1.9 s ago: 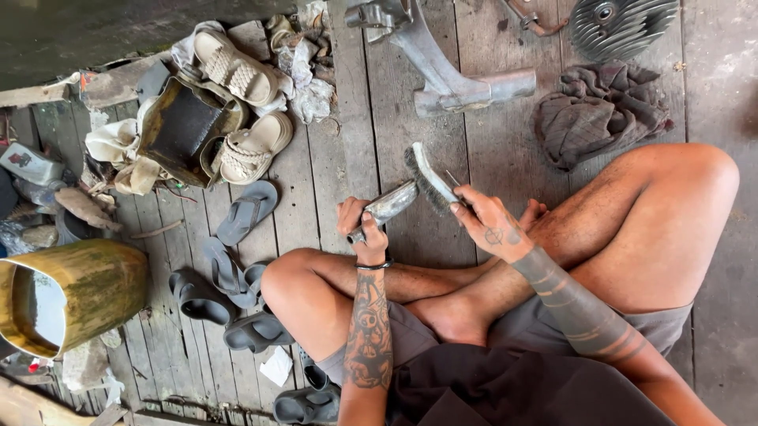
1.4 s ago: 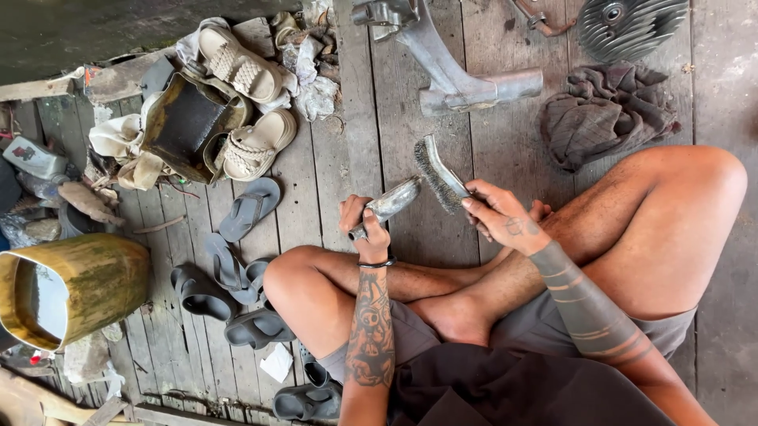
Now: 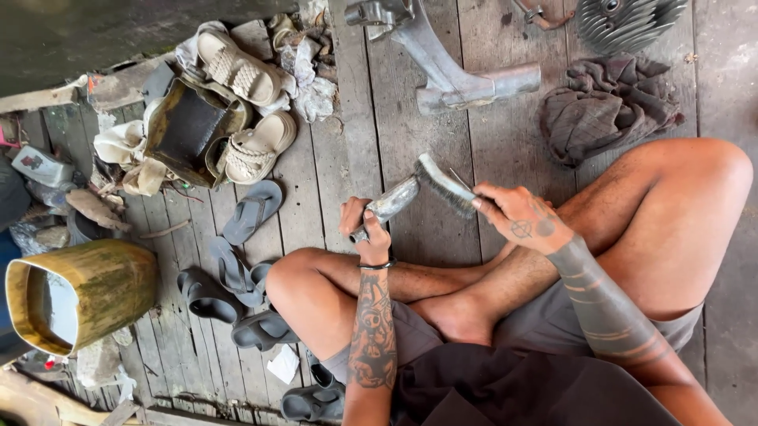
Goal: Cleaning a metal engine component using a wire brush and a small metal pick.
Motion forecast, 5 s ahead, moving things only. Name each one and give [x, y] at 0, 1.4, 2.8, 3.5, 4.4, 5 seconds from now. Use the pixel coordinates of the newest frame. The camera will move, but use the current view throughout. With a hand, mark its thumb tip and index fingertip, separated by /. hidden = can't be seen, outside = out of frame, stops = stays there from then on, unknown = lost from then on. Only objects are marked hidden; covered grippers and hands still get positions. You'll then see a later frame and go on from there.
oval metal engine cover: [392, 200] [403, 195] [389, 210] [388, 209] [381, 213] [387, 206]
red-handled wire brush: [463, 193] [449, 151] [443, 169] [437, 178] stops
left hand: [362, 210]/[377, 213] [381, 206]/[388, 211] [353, 211]/[372, 221] [348, 213]/[365, 220] [343, 228]/[357, 232] [355, 210]/[370, 218]
right hand: [479, 200]/[475, 198] [450, 169]/[449, 165] [442, 182]/[446, 184] [434, 189]/[438, 189] stops

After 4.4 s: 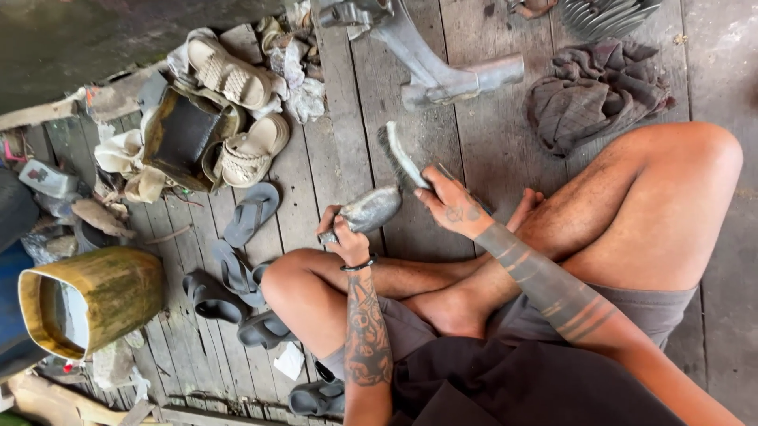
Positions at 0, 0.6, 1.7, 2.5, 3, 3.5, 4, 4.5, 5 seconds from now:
oval metal engine cover: [370, 211] [373, 204] [290, 306] [363, 219] [366, 212] stops
red-handled wire brush: [420, 179] [419, 173] [465, 151] stops
small thin metal pick: [470, 195] [470, 195] [470, 195] [428, 209] [424, 203] stops
left hand: [333, 228]/[348, 231] [341, 209]/[357, 217] [246, 352]/[275, 326] [333, 228]/[347, 231] [339, 220]/[348, 226] stops
right hand: [420, 191]/[423, 186] [416, 187]/[424, 181] [474, 183]/[487, 163] [437, 218]/[428, 209] [430, 210]/[428, 206] [431, 210]/[424, 207] [430, 210]/[428, 209] [423, 205]/[431, 209] [430, 209]/[432, 212]

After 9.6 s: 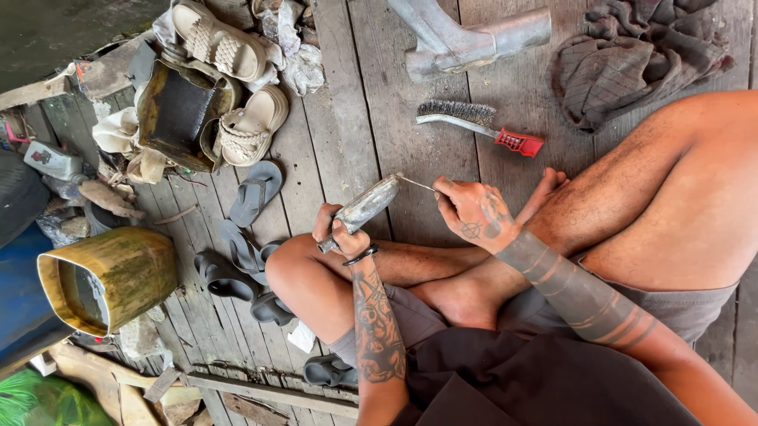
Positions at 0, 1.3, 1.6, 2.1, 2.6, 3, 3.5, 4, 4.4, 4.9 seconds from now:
oval metal engine cover: [367, 205] [368, 202] [370, 201] [369, 202] [368, 201] [369, 201] [377, 202] [377, 192] [390, 159] [409, 159]
small thin metal pick: [432, 188] [433, 180] [436, 182] [432, 187] [432, 187] [433, 191] [414, 213] [422, 199] [434, 168] [439, 167]
left hand: [337, 219]/[348, 220] [337, 216]/[349, 217] [338, 215]/[349, 217] [338, 215]/[349, 216] [337, 215]/[349, 216] [338, 215]/[349, 217] [350, 214]/[360, 215] [350, 211]/[359, 211] [416, 196]/[384, 188] [432, 228]/[413, 198]
right hand: [442, 194]/[441, 197] [437, 184]/[436, 194] [442, 184]/[441, 190] [442, 193]/[438, 196] [440, 191]/[437, 196] [442, 196]/[440, 202] [423, 216]/[418, 218] [430, 207]/[424, 209] [431, 180]/[432, 179] [413, 183]/[443, 166]

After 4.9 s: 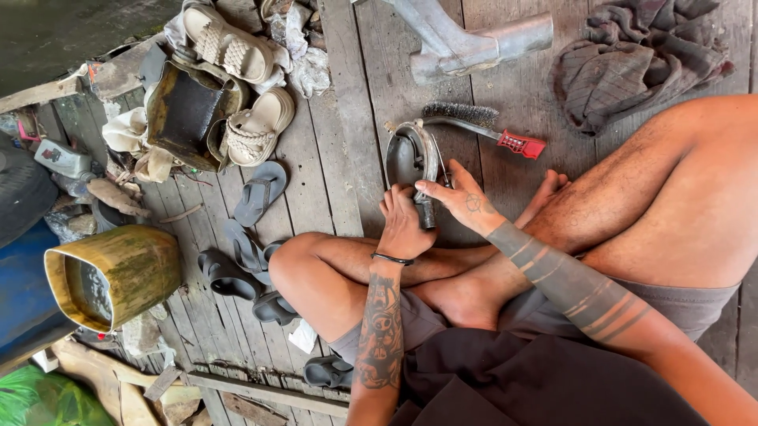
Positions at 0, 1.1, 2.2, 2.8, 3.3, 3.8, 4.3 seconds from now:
oval metal engine cover: [413, 160] [383, 194] [374, 191] [371, 186] [375, 192] stops
small thin metal pick: [443, 168] [416, 189] [414, 223] [403, 219] [408, 222] [401, 220] [402, 220]
left hand: [435, 228]/[417, 198] [355, 196]/[338, 178] [339, 189]/[343, 187] [345, 186]/[343, 190] [347, 191]/[344, 194] [350, 192]/[347, 193] [353, 189]/[346, 194]
right hand: [418, 184]/[447, 168] [421, 208]/[408, 183] [422, 228]/[417, 223] [414, 225]/[411, 225] [420, 224]/[420, 228] [415, 223]/[413, 226] [411, 223]/[417, 229]

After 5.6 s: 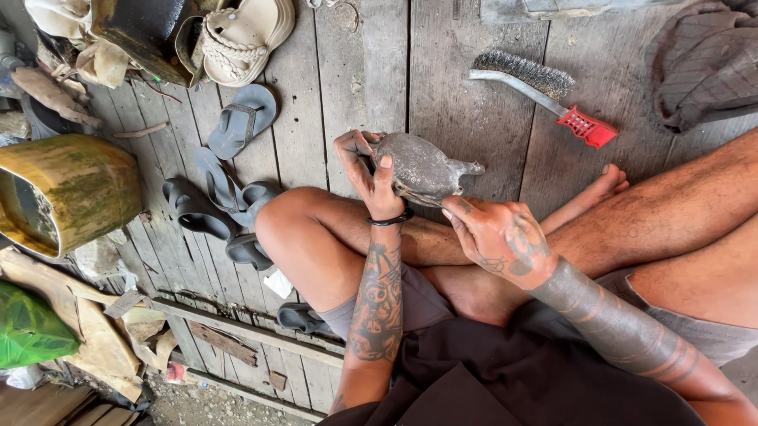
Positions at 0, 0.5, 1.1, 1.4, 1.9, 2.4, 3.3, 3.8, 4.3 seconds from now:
right hand: [443, 206]/[462, 212] [453, 209]/[459, 219] [450, 208]/[452, 214] [460, 203]/[457, 202] [456, 211]/[448, 211] [452, 210]/[453, 216] [459, 208]/[444, 201] stops

